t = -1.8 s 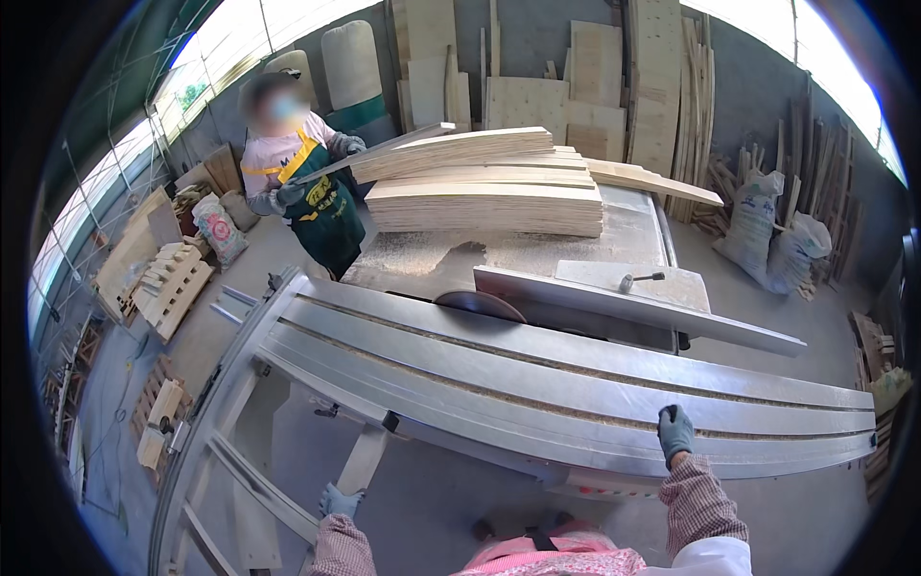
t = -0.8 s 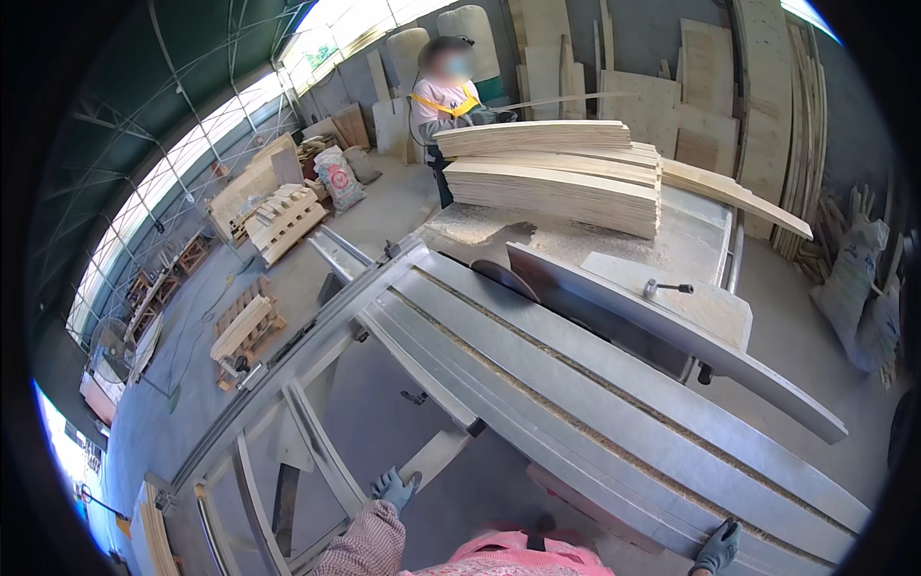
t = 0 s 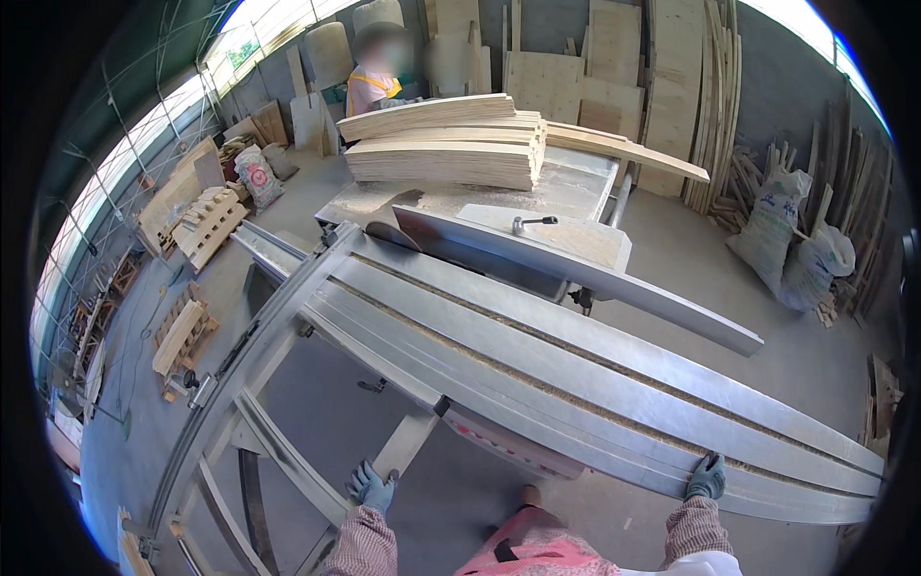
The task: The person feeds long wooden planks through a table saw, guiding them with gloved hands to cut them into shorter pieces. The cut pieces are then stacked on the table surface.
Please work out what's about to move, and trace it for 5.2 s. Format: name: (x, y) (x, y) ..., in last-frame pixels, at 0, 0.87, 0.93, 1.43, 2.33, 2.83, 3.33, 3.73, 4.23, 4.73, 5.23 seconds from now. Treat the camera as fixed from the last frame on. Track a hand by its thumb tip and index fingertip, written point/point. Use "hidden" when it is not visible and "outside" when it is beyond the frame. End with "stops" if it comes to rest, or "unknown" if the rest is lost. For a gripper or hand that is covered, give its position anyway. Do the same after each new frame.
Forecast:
metal sliding table of the saw: (540, 372) (563, 395) (562, 396) (568, 397) (568, 377) (556, 381) (556, 389) (552, 383) (576, 397) stops
long tan plywood plank: hidden hidden hidden (589, 137) (589, 137) (508, 179) (503, 194) (506, 189) (569, 218) (613, 270) (662, 320)
left hand: (398, 474)/(364, 461) (461, 514)/(422, 502) (466, 518)/(427, 506) (492, 532)/(452, 522) (496, 526)/(454, 516) (500, 524)/(459, 514) (502, 530)/(462, 520) (500, 523)/(460, 515) (504, 310)/(538, 308) (621, 286)/(628, 279) (785, 436)/(771, 418)
right hand: (710, 456)/(711, 463) (755, 467)/(752, 475) (759, 462)/(755, 469) (778, 440)/(773, 439) (753, 320)/(720, 317) (656, 276)/(635, 287) (620, 325)/(639, 316) (644, 314)/(647, 324) (759, 390)/(749, 390) (798, 490)/(793, 493) (809, 448)/(828, 413)

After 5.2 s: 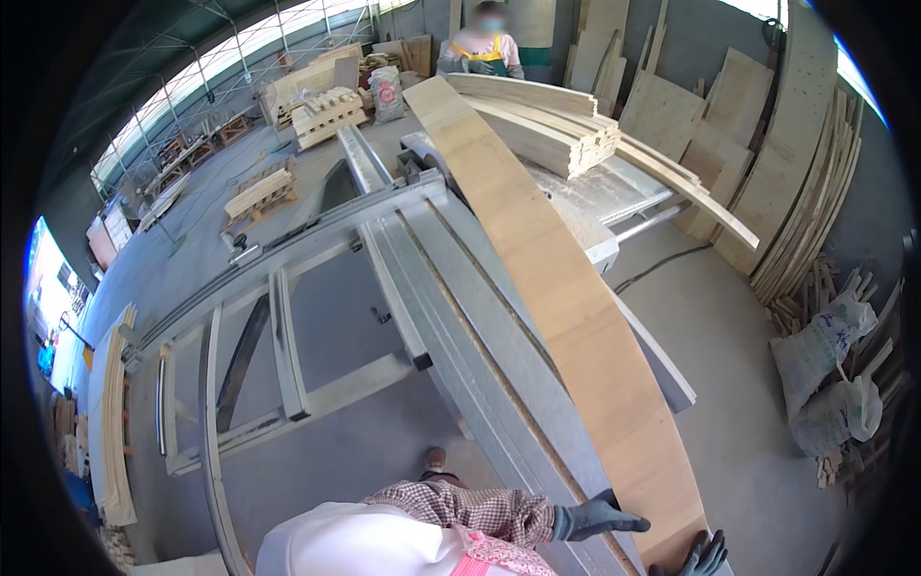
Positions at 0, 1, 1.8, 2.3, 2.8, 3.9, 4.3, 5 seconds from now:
metal sliding table of the saw: (504, 374) (504, 374) (504, 374) (504, 374) (504, 374) (468, 343) (459, 335) (466, 339)
long tan plywood plank: (568, 295) (521, 372) (572, 337) (573, 328) (567, 321) (549, 308) (546, 305) (550, 311)
left hand: (641, 518)/(644, 491) (514, 401)/(489, 372) (582, 374)/(560, 347) (585, 358)/(562, 333) (566, 333)/(544, 312) (543, 308)/(525, 289) (532, 297)/(513, 279) (556, 342)/(534, 319)
right hand: (669, 568)/(715, 541) (631, 557)/(671, 520) (697, 527)/(725, 501) (723, 500)/(725, 506) (717, 480)/(717, 495) (717, 483)/(719, 494) (714, 486)/(717, 496) (693, 473)/(695, 487)

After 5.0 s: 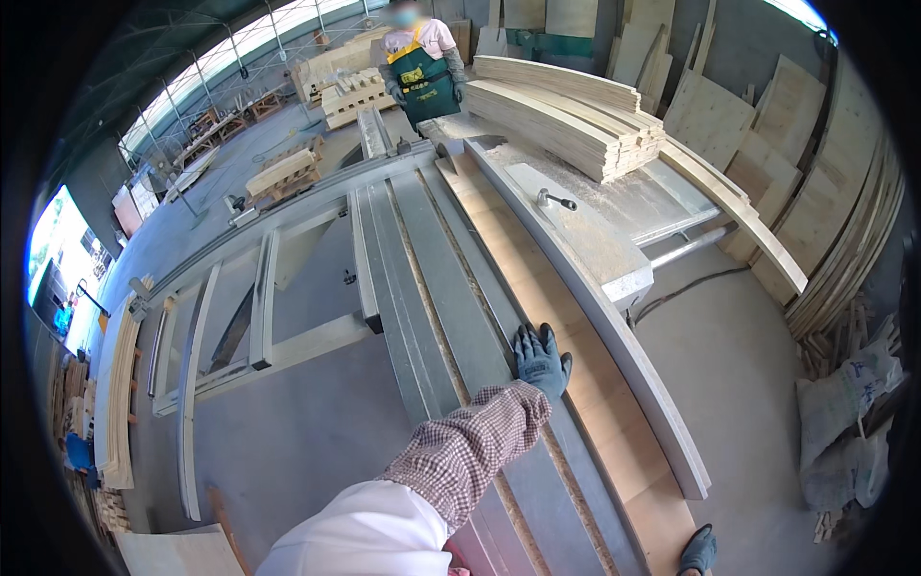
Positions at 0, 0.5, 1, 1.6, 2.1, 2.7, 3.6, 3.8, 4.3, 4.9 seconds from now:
metal sliding table of the saw: (463, 338) (465, 342) (431, 299) (401, 260) (409, 285) (410, 313) (371, 308) (373, 301) (345, 266) (319, 243)
long tan plywood plank: (564, 317) (554, 315) (542, 300) (531, 270) (529, 276) (501, 284) (493, 264) (487, 255) (466, 230) (437, 204)
left hand: (566, 353)/(543, 323) (548, 339)/(527, 310) (532, 308)/(513, 278) (518, 274)/(497, 245) (544, 355)/(509, 326) unknown
right hand: (703, 523)/(702, 537) (702, 537)/(705, 531) (626, 498)/(601, 501) (610, 448)/(589, 454) (578, 391)/(560, 395) (612, 499)/(586, 497) (582, 429)/(557, 427) (597, 463)/(577, 463) (566, 426)/(573, 397) (533, 343)/(532, 323)

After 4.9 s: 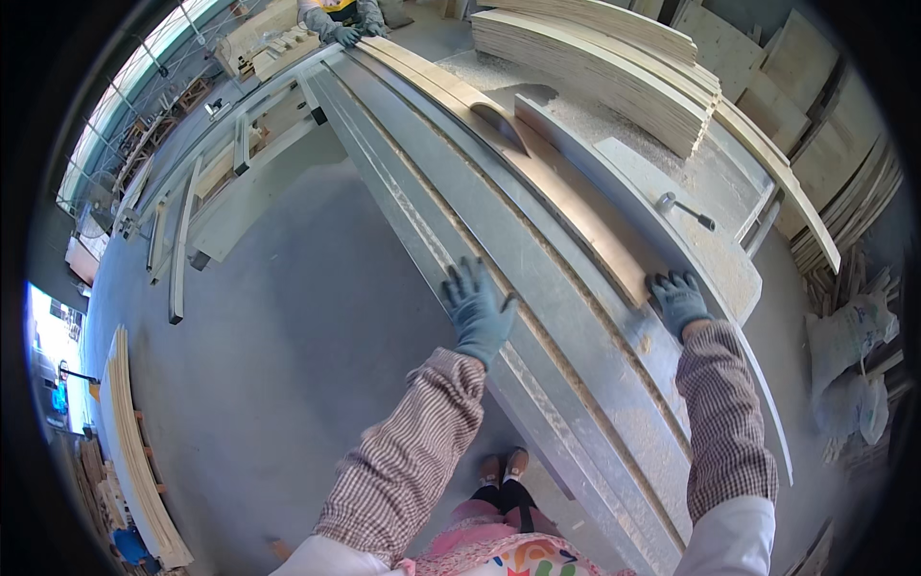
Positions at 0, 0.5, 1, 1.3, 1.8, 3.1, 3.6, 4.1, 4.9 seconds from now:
metal sliding table of the saw: (489, 238) (482, 233) (467, 225) (457, 203) (462, 188) (476, 177) (464, 155) (473, 175) (539, 199)
long tan plywood plank: (507, 147) (469, 110) (144, 195) stops
left hand: (513, 297)/(477, 261) (479, 323)/(458, 329) (469, 289)/(444, 302) (468, 271)/(446, 290) (458, 242)/(436, 268) (466, 228)/(444, 252) (465, 236)/(443, 248) (466, 230)/(442, 258) (536, 290)/(510, 312)
right hand: (663, 301)/(653, 280) (626, 235)/(608, 223) (672, 315)/(659, 287) (648, 480)/(663, 441) (708, 543)/(732, 545) (715, 499)/(741, 504) (709, 510)/(736, 511) (712, 550)/(736, 556) (738, 546)/(753, 548)

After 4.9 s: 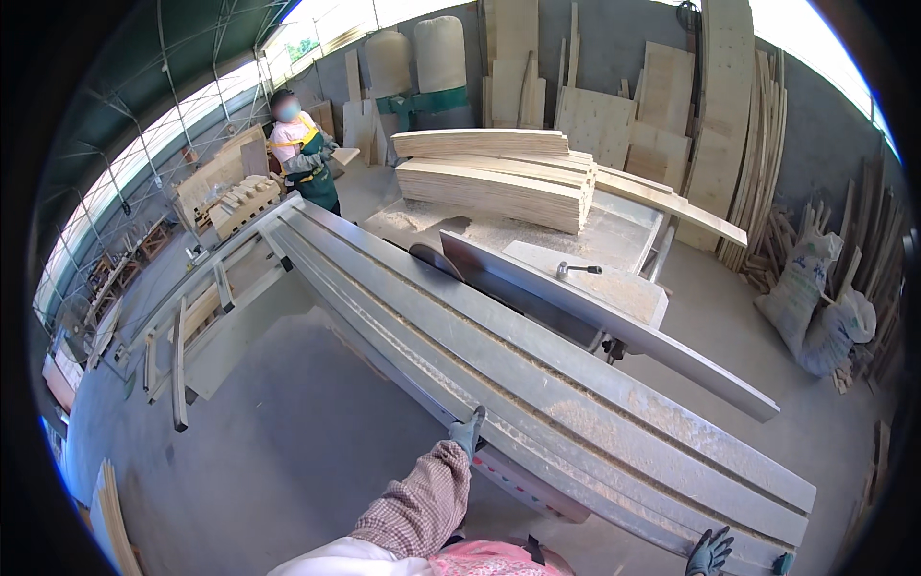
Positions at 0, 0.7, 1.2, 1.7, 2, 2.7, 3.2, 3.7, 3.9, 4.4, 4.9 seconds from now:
metal sliding table of the saw: (472, 346) (460, 331) (469, 331) (485, 347) (505, 375) (538, 411) (554, 400) (517, 378) stops
long pale plywood plank: hidden hidden hidden (628, 189) (628, 189) (628, 189) (628, 189) (628, 189) (628, 189) (480, 143) (582, 219)
left hand: (483, 408)/(469, 425) (585, 471)/(569, 485) (480, 499)/(476, 514) (384, 574)/(373, 566) (373, 554)/(381, 560) (380, 548)/(351, 534) (393, 532)/(372, 531) (389, 533)/(373, 530) (387, 518)/(377, 513) (374, 450)/(384, 443) (438, 357)/(478, 366)
right hand: (707, 530)/(726, 527) (760, 534)/(775, 525) (755, 490)/(756, 488) (734, 487)/(741, 481) (724, 479)/(732, 469) (710, 498)/(729, 486) (715, 471)/(736, 456) (732, 355)/(747, 333) (733, 268)/(715, 257) (554, 146)/(485, 166) (749, 408)/(726, 390)

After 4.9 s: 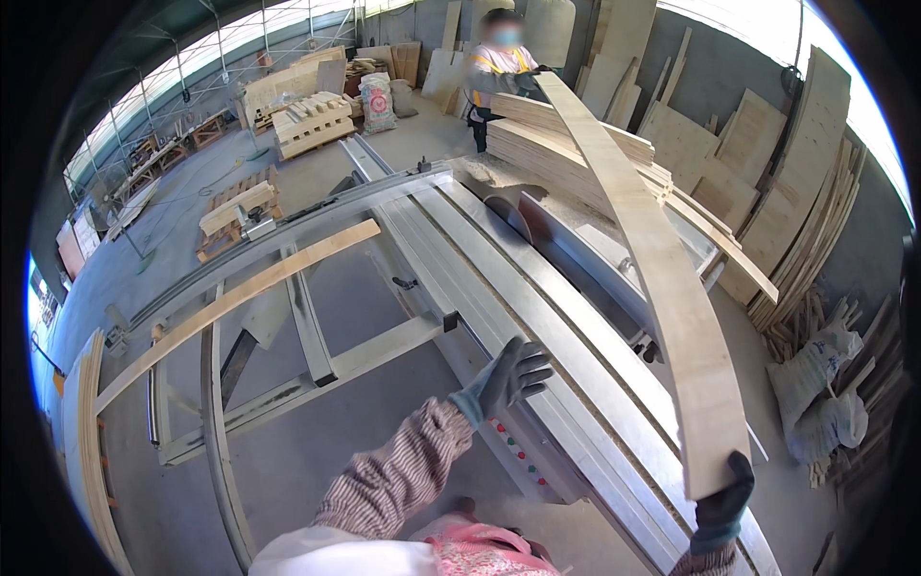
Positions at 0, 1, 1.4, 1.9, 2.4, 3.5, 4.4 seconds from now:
metal sliding table of the saw: (554, 343) (554, 343) (554, 343) (554, 343) (554, 343) (554, 343) (518, 371)
long pale plywood plank: (655, 245) (612, 415) (612, 444) (608, 442) (619, 425) (628, 401) (605, 369)
left hand: (514, 336)/(537, 349) (732, 536)/(723, 527) (718, 560)/(700, 571) (620, 462)/(605, 439) (638, 447)/(613, 426) (646, 410)/(626, 390) (602, 360)/(578, 346)
right hand: (737, 454)/(725, 433) (771, 547)/(781, 532) (764, 559)/(770, 549) (723, 539)/(742, 522) (742, 539)/(751, 529) (746, 516)/(747, 521) (728, 491)/(727, 498)

